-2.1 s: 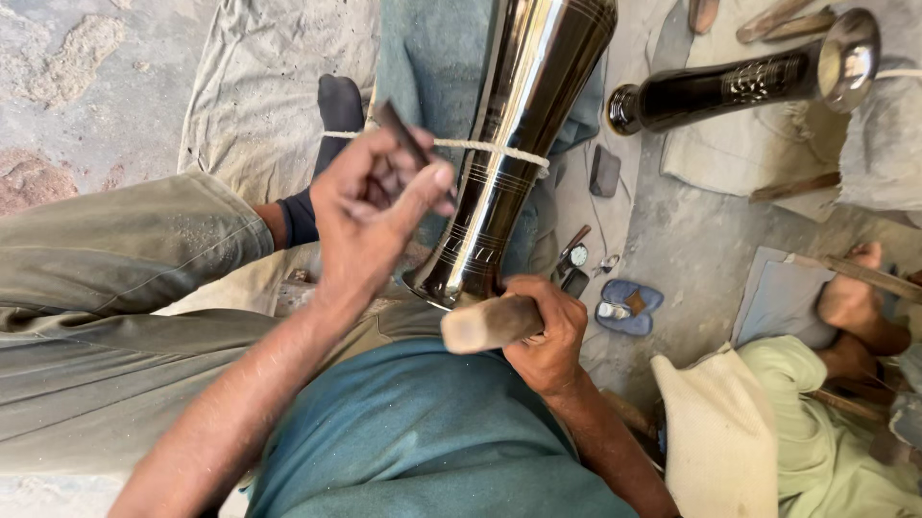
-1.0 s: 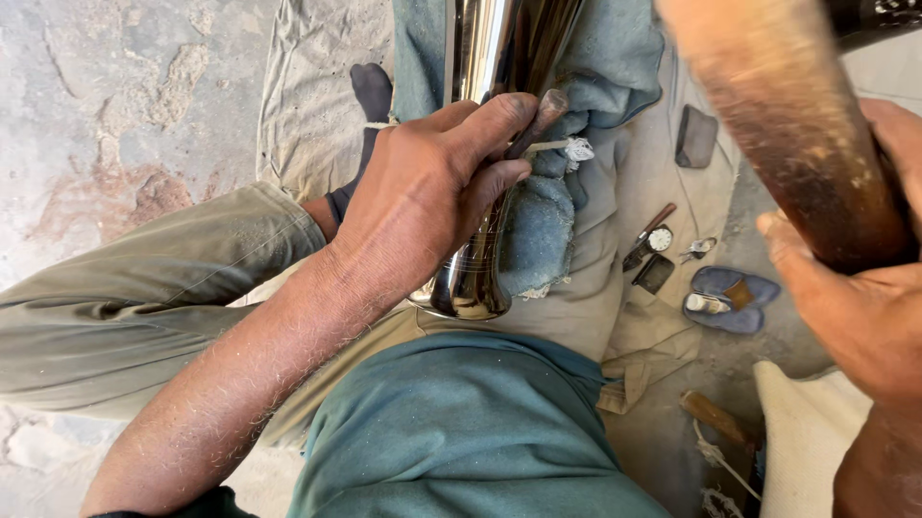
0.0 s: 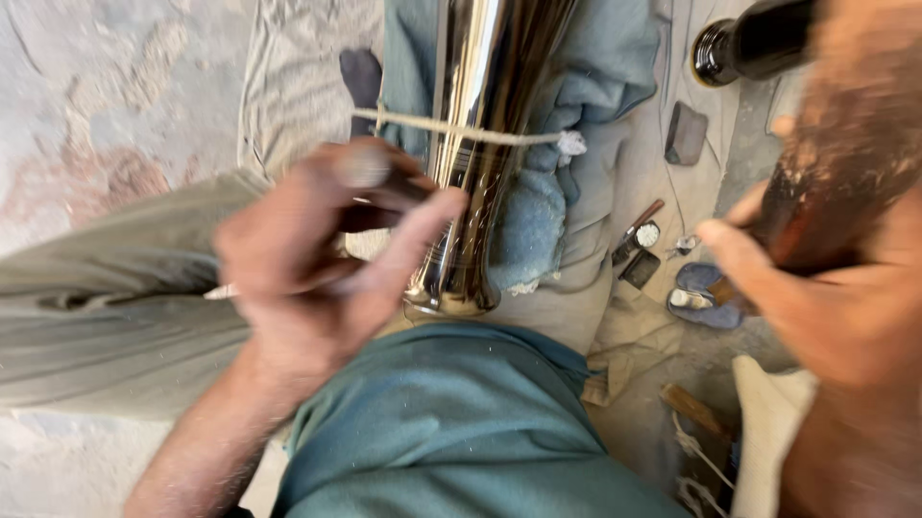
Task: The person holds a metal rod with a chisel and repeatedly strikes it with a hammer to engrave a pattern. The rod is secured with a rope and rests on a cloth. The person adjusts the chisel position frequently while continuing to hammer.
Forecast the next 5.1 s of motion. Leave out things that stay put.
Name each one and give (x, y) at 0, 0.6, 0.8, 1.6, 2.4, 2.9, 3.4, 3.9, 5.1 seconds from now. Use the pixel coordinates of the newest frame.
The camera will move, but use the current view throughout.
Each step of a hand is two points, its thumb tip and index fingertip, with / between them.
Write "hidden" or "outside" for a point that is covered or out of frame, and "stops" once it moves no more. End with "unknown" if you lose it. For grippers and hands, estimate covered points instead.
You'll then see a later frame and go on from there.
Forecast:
dark metal chisel: (392, 181) (499, 115) (509, 88) (536, 145) (524, 148) (493, 129) (487, 129) (572, 181) (579, 173)
wooden mallet stick: (850, 151) (577, 204) (577, 204) (807, 227) (857, 83) (810, 279) (905, 78) (735, 195) (874, 337)
shiny dark metal vase: (483, 129) (481, 139) (452, 128) (421, 113) stops
left hand: (454, 187)/(413, 153) (462, 144)/(473, 97) (471, 113)/(480, 62) (525, 185)/(548, 115) (517, 186)/(530, 123) (501, 179)/(503, 115) (496, 177)/(473, 124) (535, 190)/(591, 140) (541, 214)/(595, 158)
right hand: (709, 250)/(732, 212) (467, 262)/(533, 156) (469, 250)/(490, 138) (650, 313)/(720, 235) (749, 236)/(793, 217) (695, 291)/(733, 275) (771, 172)/(796, 111) (726, 305)/(757, 280) (670, 376)/(732, 337)

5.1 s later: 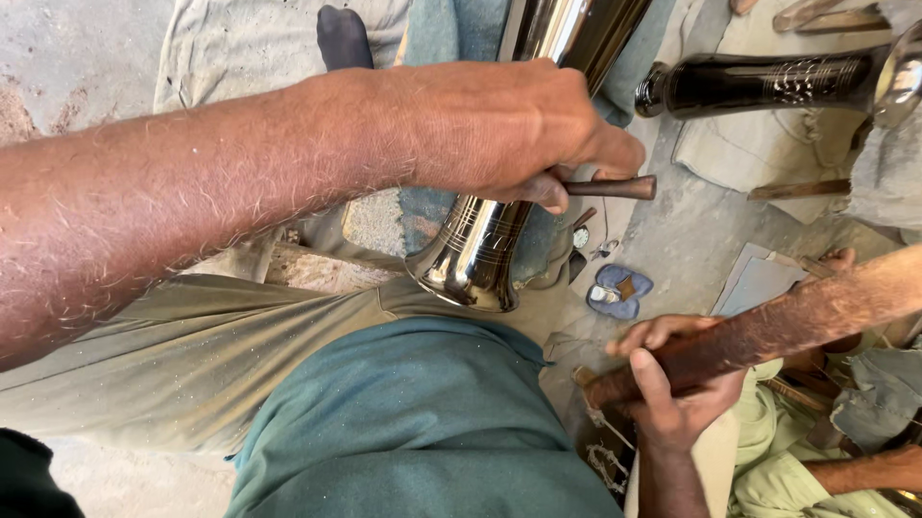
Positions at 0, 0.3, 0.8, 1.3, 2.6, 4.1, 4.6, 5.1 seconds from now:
dark metal chisel: (598, 187) (593, 219) (580, 236) (567, 173) (478, 127) (580, 195) (551, 131) (510, 111)
wooden mallet stick: (778, 328) (657, 301) (728, 350) (806, 274) (664, 75) (630, 232) (666, 120) (707, 99)
left hand: (560, 219)/(610, 176) (553, 227)/(636, 211) (552, 216)/(590, 214) (535, 208)/(569, 158) (498, 161)/(480, 121) (553, 211)/(603, 181) (533, 168)/(556, 113) (514, 151)/(505, 105)
right hand: (630, 358)/(680, 327) (587, 338)/(622, 325) (602, 330)/(630, 336) (709, 280)/(752, 253) (692, 138)/(709, 85) (595, 298)/(630, 277) (693, 189)/(699, 177) (700, 155)/(706, 136)

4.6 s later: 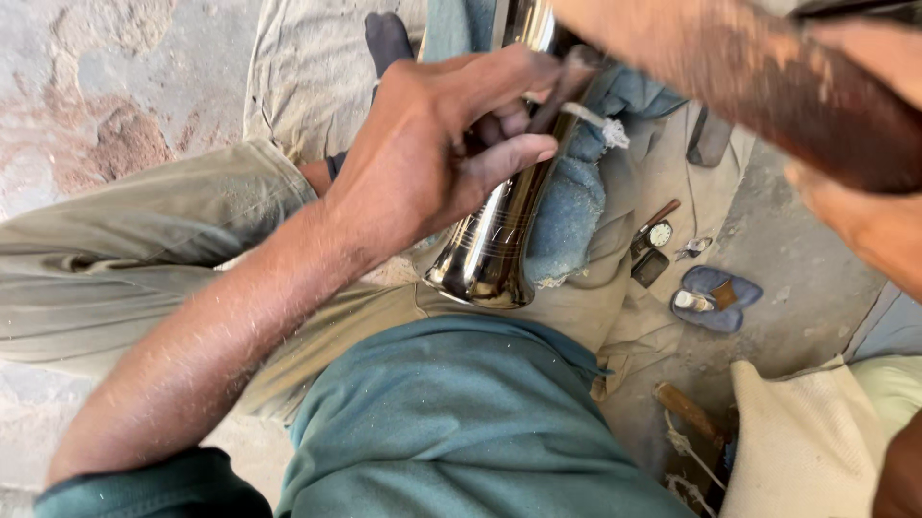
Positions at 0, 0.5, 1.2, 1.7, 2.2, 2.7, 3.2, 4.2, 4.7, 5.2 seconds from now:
dark metal chisel: (556, 101) (519, 85) (483, 94) (524, 88) (587, 107) (605, 181) (596, 199) (509, 131) (578, 128) (604, 157)
wooden mallet stick: (756, 79) (828, 47) (878, 28) (904, 39) (769, 136) (721, 205) (720, 259) (782, 54) (727, 103) (766, 169)
left hand: (543, 147)/(555, 78) (531, 131)/(511, 79) (522, 125)/(480, 105) (542, 133)/(525, 78) (567, 159)/(571, 103) (579, 191)/(640, 166) (595, 210)/(629, 192) (538, 151)/(496, 145) (563, 175)/(572, 120) (574, 183)/(626, 130)
right hand: (799, 164)/(808, 148) (820, 121)/(829, 96) (887, 124)/(893, 76) (829, 130)/(835, 116) (790, 237)/(790, 153) (672, 277)/(701, 264) (636, 276)/(663, 269) (831, 173)/(820, 136) (799, 185)/(816, 156) (716, 265)/(753, 222)

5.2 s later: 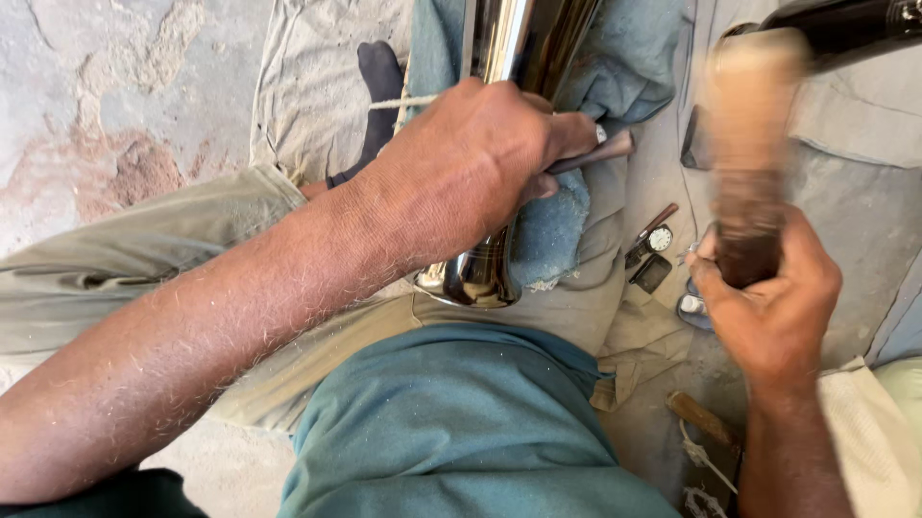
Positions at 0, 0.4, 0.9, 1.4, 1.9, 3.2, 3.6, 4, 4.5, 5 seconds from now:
dark metal chisel: (583, 155) (599, 199) (598, 246) (524, 80) (462, 98) (592, 139) (599, 184) (583, 163) (557, 122) (507, 104)
wooden mallet stick: (749, 161) (782, 225) (718, 301) (882, 228) outside (863, 216) outside outside outside outside
left hand: (557, 182)/(602, 128) (558, 202)/(599, 178) (562, 228)/(595, 230) (521, 136)/(526, 66) (502, 134)/(463, 122) (561, 185)/(601, 109) (563, 215)/(639, 165) (549, 200)/(619, 130) (539, 175)/(557, 101) (523, 158)/(503, 86)
right hand: (709, 260)/(741, 214) (655, 274)/(678, 268) (678, 284)/(702, 291) (743, 250)/(840, 208) (853, 117)/(861, 37) (727, 338)/(770, 300) (727, 330)/(765, 333) (779, 299)/(801, 304) (893, 220)/outside (870, 77)/(909, 33)

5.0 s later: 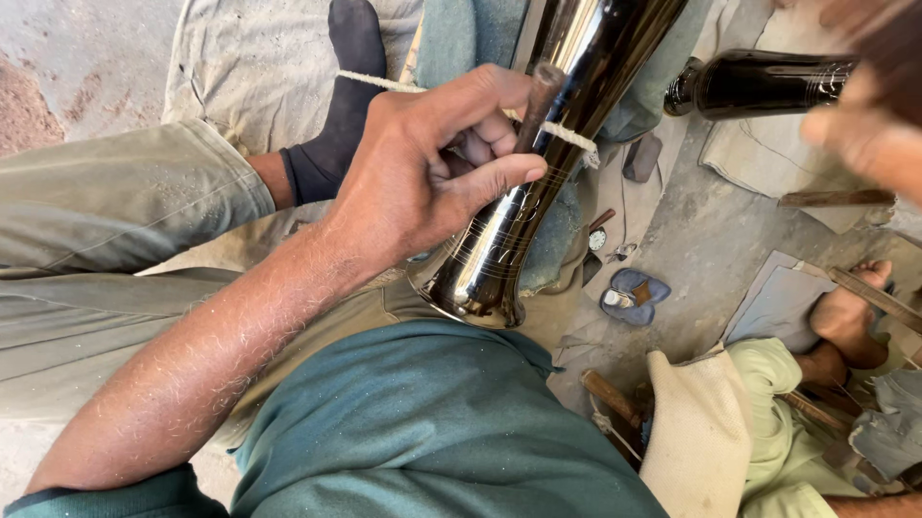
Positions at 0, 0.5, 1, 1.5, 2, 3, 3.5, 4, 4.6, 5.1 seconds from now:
dark metal chisel: (533, 115) (493, 121) (400, 136) (465, 107) (598, 127) (581, 135) (521, 131) (484, 142) (600, 142) (591, 179)
wooden mallet stick: (890, 50) (750, 99) (606, 149) (740, 243) (765, 239) (748, 130) (789, 102) (779, 169) (710, 183) (691, 234)
left hand: (538, 170)/(536, 97) (520, 157)/(489, 124) (436, 148)/(404, 128) (491, 142)/(478, 108) (558, 174)/(610, 103) (553, 185)/(583, 119) (518, 188)/(519, 114) (498, 187)/(482, 126) (566, 182)/(623, 122) (561, 182)/(617, 160)
right hand: (790, 137)/(820, 108) (773, 152)/(815, 114) (555, 283)/(567, 206) (584, 277)/(607, 258) (684, 263)/(722, 233) (729, 204)/(737, 157) (720, 163)/(729, 131) (716, 153)/(725, 135) (612, 246)/(640, 236) (590, 269)/(619, 261)

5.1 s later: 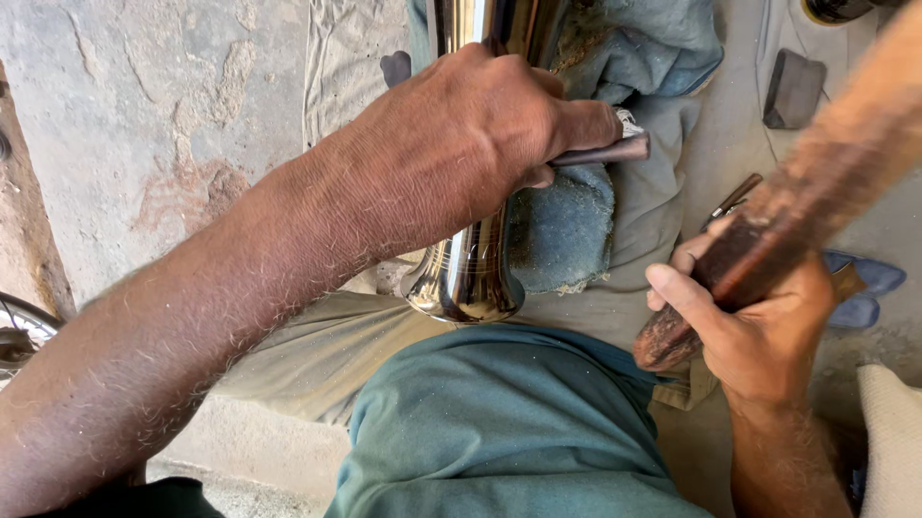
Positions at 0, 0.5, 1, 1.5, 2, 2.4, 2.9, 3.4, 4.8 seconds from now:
dark metal chisel: (594, 152) (534, 108) (603, 176) (622, 228) (560, 112) (587, 122) (492, 97) (463, 108) (619, 223)
wooden mallet stick: (807, 187) (881, 165) (788, 207) (754, 301) (898, 276) outside (836, 5) outside (857, 334)
left hand: (558, 164)/(622, 121) (519, 161)/(532, 94) (564, 153)/(624, 133) (584, 172)/(644, 209) (544, 163)/(565, 94) (552, 166)/(599, 83) (512, 148)/(478, 96) (501, 139)/(458, 114) (566, 202)/(631, 193)
right hand: (657, 256)/(697, 241) (735, 209)/(767, 208) (662, 300)/(697, 299) (674, 321)/(693, 334) (755, 314)/(840, 277) (821, 269)/(915, 175) outside outside (706, 324)/(742, 329)

